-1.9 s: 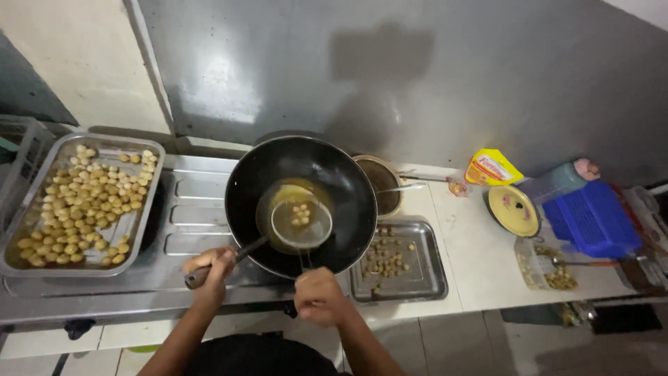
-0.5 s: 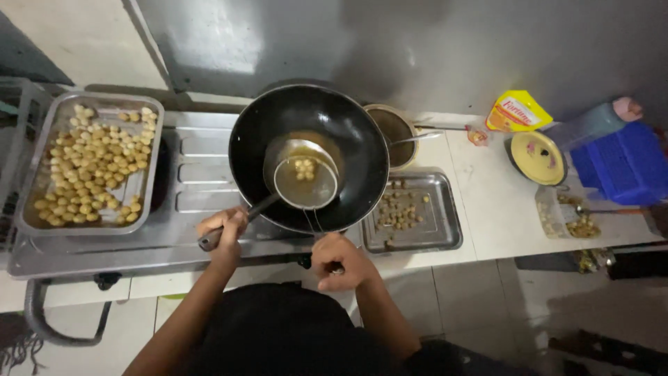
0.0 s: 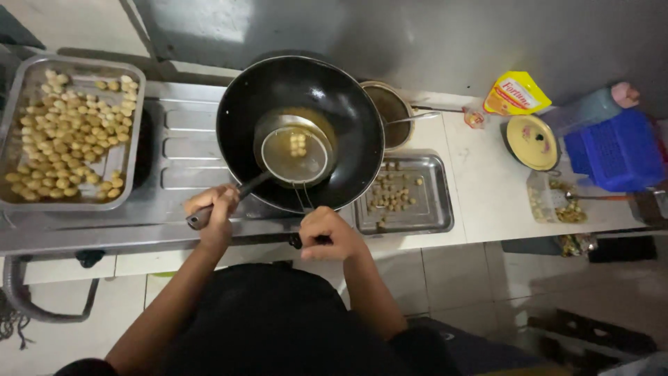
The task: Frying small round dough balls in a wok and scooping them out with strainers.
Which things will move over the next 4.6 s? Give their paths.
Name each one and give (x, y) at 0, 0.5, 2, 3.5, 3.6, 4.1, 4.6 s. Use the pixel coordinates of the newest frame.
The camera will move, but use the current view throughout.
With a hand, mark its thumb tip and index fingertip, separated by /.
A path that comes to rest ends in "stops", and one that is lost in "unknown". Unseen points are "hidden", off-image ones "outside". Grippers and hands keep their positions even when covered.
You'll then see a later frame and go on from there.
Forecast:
wire mesh strainer: (295, 165) (300, 164) (303, 161) (307, 163) (305, 165) stops
right hand: (303, 254)/(321, 242) (299, 251)/(321, 242) (315, 255)/(336, 242) (328, 247)/(346, 236) (330, 250)/(344, 241) (331, 259)/(347, 246) (341, 252)/(353, 238)

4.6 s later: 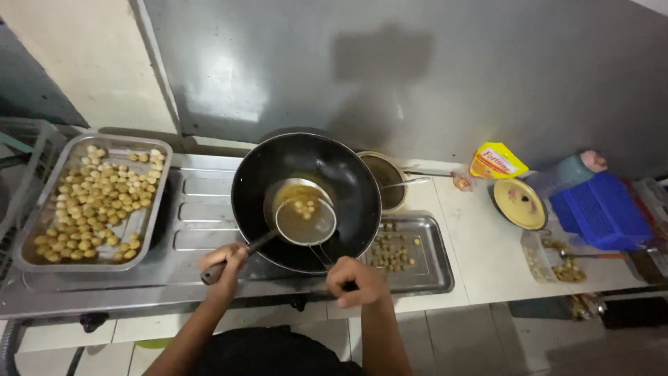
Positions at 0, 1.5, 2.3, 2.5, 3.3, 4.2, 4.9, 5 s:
wire mesh strainer: (308, 227) (305, 216) (302, 215) (306, 212) (309, 218) stops
right hand: (341, 303)/(352, 291) (332, 287)/(340, 280) (338, 292)/(348, 287) (331, 292)/(350, 287) (330, 304)/(339, 289) (318, 293)/(325, 281) (372, 257)/(371, 268) (377, 258)/(373, 269)

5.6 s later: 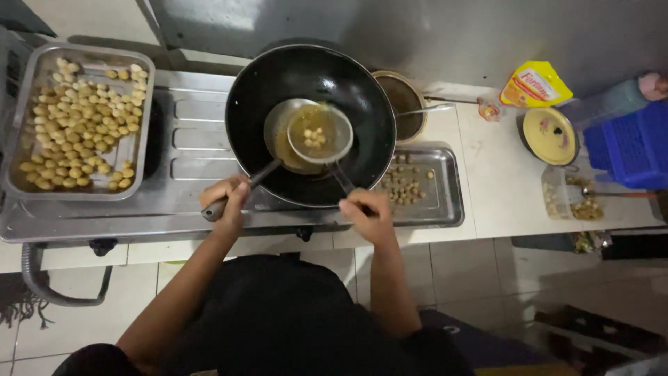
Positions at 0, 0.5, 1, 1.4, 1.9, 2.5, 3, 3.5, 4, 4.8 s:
wire mesh strainer: (324, 145) (316, 146) (315, 146) (318, 151) (315, 148) (319, 154) (316, 157) (321, 159) (317, 141) (318, 143)
right hand: (342, 209)/(348, 215) (324, 218)/(329, 222) (313, 215)/(319, 220) (318, 214)/(323, 221) (323, 208)/(325, 216) (323, 223)/(328, 226) (326, 222)/(334, 229) (342, 217)/(348, 221) (357, 205)/(360, 212) (355, 209)/(358, 214)

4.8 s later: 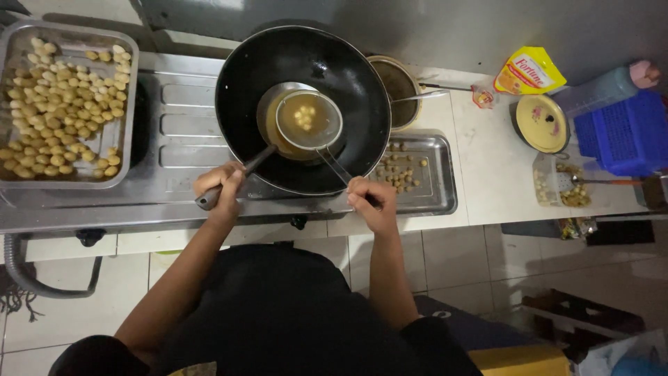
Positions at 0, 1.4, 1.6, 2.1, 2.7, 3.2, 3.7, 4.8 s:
wire mesh strainer: (313, 129) (326, 130) (323, 130) (330, 119) (322, 107) (317, 97) (322, 93) (329, 96)
perforated metal skimmer with dark handle: (271, 148) (292, 147) (292, 148) (292, 146) (291, 142) (291, 137) (290, 139) (290, 150)
small batch of dough balls: (304, 116) (320, 116) (317, 117) (323, 106) (311, 92) (303, 80) (302, 97) (301, 124)
left hand: (237, 171)/(226, 191) (267, 182)/(279, 185) (277, 190)/(259, 203) (263, 199)/(265, 199) (262, 200)/(269, 199) (266, 201)/(271, 200) (264, 197)/(268, 196) (268, 198)/(260, 205)
right hand: (351, 197)/(354, 202) (345, 196)/(352, 203) (346, 195)/(351, 202) (351, 201)/(359, 204) (377, 185)/(376, 189) (395, 162)/(401, 156) (393, 165)/(384, 158) (382, 180)/(379, 161)

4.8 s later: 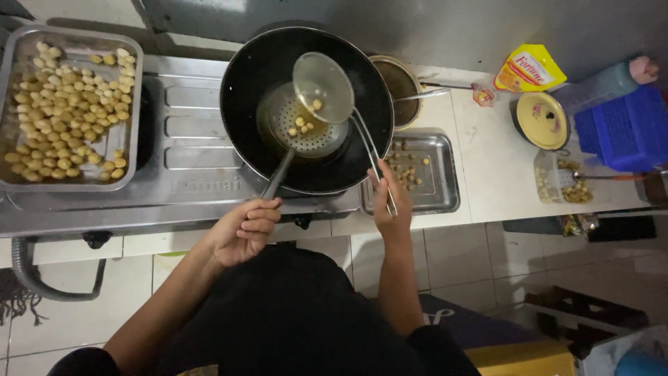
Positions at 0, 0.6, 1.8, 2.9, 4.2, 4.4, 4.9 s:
wire mesh strainer: (330, 97) (339, 102) (337, 99) (314, 107) (325, 103) (314, 111) (335, 105)
small batch of dough balls: (302, 124) (295, 127) (291, 131) (287, 130) stops
right hand: (383, 180)/(380, 161) (384, 182)/(382, 165) (385, 184)/(380, 170) (382, 173)/(373, 162) (390, 175)/(380, 167) (388, 172)/(378, 165) (392, 170)/(381, 164)

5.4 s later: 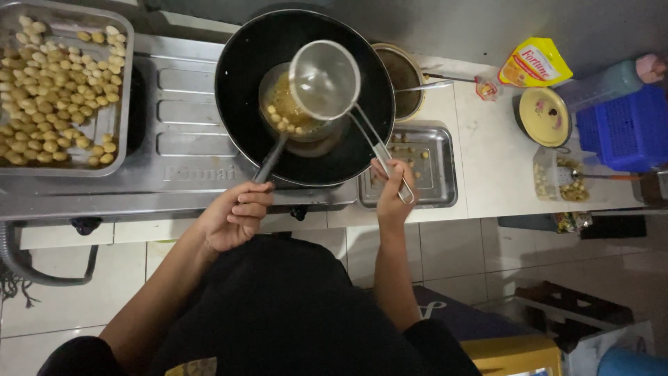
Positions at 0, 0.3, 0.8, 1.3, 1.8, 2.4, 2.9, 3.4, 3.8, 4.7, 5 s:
wire mesh strainer: (331, 90) (329, 87) (342, 89) (300, 109) (296, 111) (298, 109) (298, 113) (302, 114) (315, 119) (312, 120) (315, 115)
perforated metal skimmer with dark handle: (283, 137) (283, 138) (284, 137) (263, 133) (270, 133) (267, 139) (270, 137) (270, 137) (285, 139) stops
small batch of dough balls: (282, 121) (285, 122) (297, 117) (273, 126) (270, 113) (280, 115) (283, 113) (288, 115) (304, 114) (303, 103) (310, 104)
left hand: (262, 182)/(250, 190) (260, 183)/(249, 190) (261, 185)/(247, 194) (253, 178)/(235, 191) (271, 182)/(256, 196) (251, 177)/(247, 182) (273, 186)/(260, 202) (267, 187)/(251, 201) (250, 187)/(258, 186) (258, 187)/(265, 191) (258, 190)/(264, 194)
right hand: (398, 167)/(386, 162) (396, 170)/(384, 164) (403, 160)/(395, 154) (378, 180)/(367, 174) (361, 181)/(351, 174) (371, 181)/(363, 172) (370, 180)/(361, 171) (377, 176)/(367, 168) (348, 177)/(346, 174) (353, 168)/(352, 173) (354, 165)/(358, 178)

